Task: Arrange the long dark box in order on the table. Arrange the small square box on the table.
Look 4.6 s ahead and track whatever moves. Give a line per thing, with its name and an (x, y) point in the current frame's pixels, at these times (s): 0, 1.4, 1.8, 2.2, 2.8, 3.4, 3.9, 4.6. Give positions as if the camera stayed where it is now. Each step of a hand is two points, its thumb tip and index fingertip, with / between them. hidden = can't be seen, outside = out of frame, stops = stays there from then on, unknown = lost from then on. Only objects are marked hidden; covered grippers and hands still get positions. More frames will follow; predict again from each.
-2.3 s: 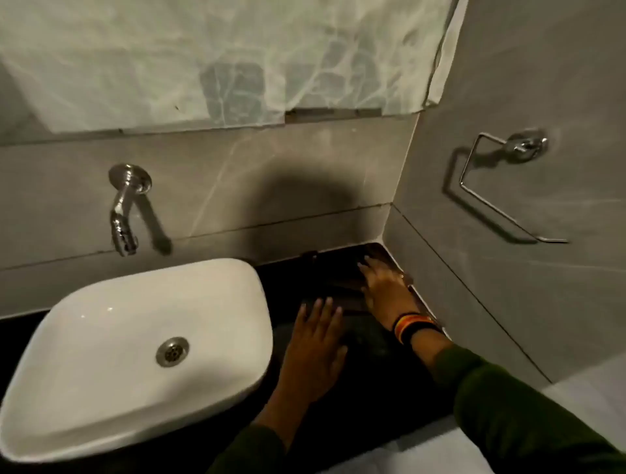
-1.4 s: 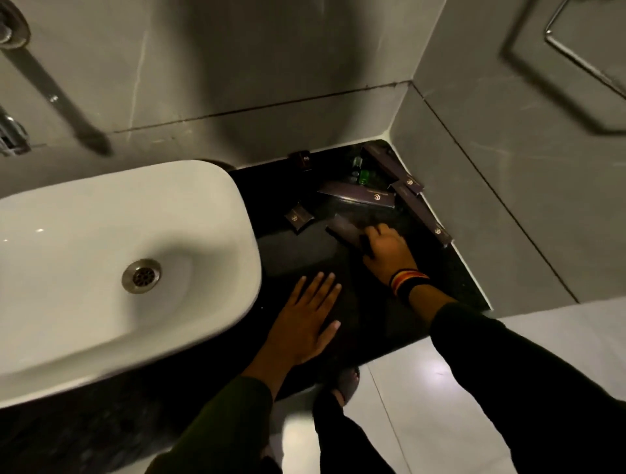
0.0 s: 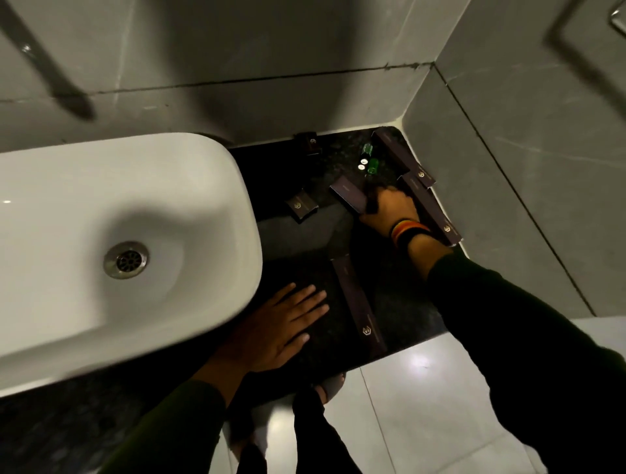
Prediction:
long dark brown box: (360, 202) (384, 294) stops
long dark brown box: (430, 208) (422, 212) (411, 279) (414, 291) stops
long dark brown box: (404, 157) (404, 157) (404, 157) (404, 157) (402, 156) (430, 253) (432, 279) hidden
right hand: (361, 214)/(374, 201) (420, 234)/(434, 219) (409, 300)/(424, 283) (428, 258)/(441, 249) (407, 189)/(416, 172) (435, 286)/(448, 268) (434, 271)/(448, 256) (300, 218)/(298, 195)

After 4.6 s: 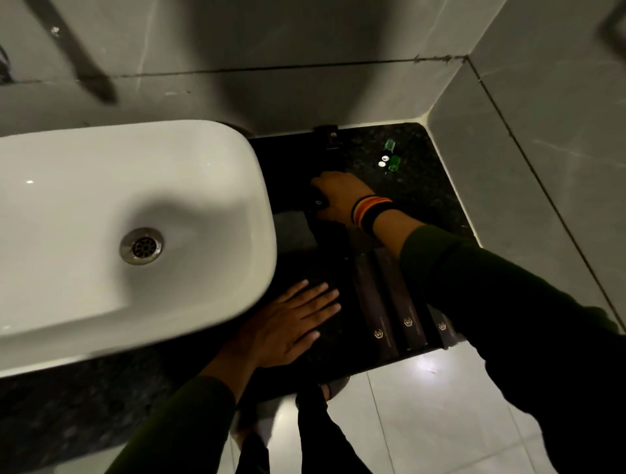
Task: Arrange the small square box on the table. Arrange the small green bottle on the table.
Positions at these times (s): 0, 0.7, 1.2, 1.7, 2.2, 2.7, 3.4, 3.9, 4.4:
small square brown box: (321, 200) (343, 229) stops
small square brown box: (327, 137) (327, 137) (331, 134) (346, 178) (381, 216) (374, 222) stops
small green bottle: (393, 164) (393, 164) (393, 164) (393, 164) (393, 164) (393, 164) (397, 168) (408, 217) (400, 228)
right hand: (317, 214)/(316, 190) (346, 185)/(358, 182) (331, 156)/(328, 127) (347, 200)/(346, 170) (386, 235)/(383, 212) (387, 220)/(384, 191) (392, 189)/(402, 170) (405, 230)/(408, 216) (397, 166)/(394, 155)

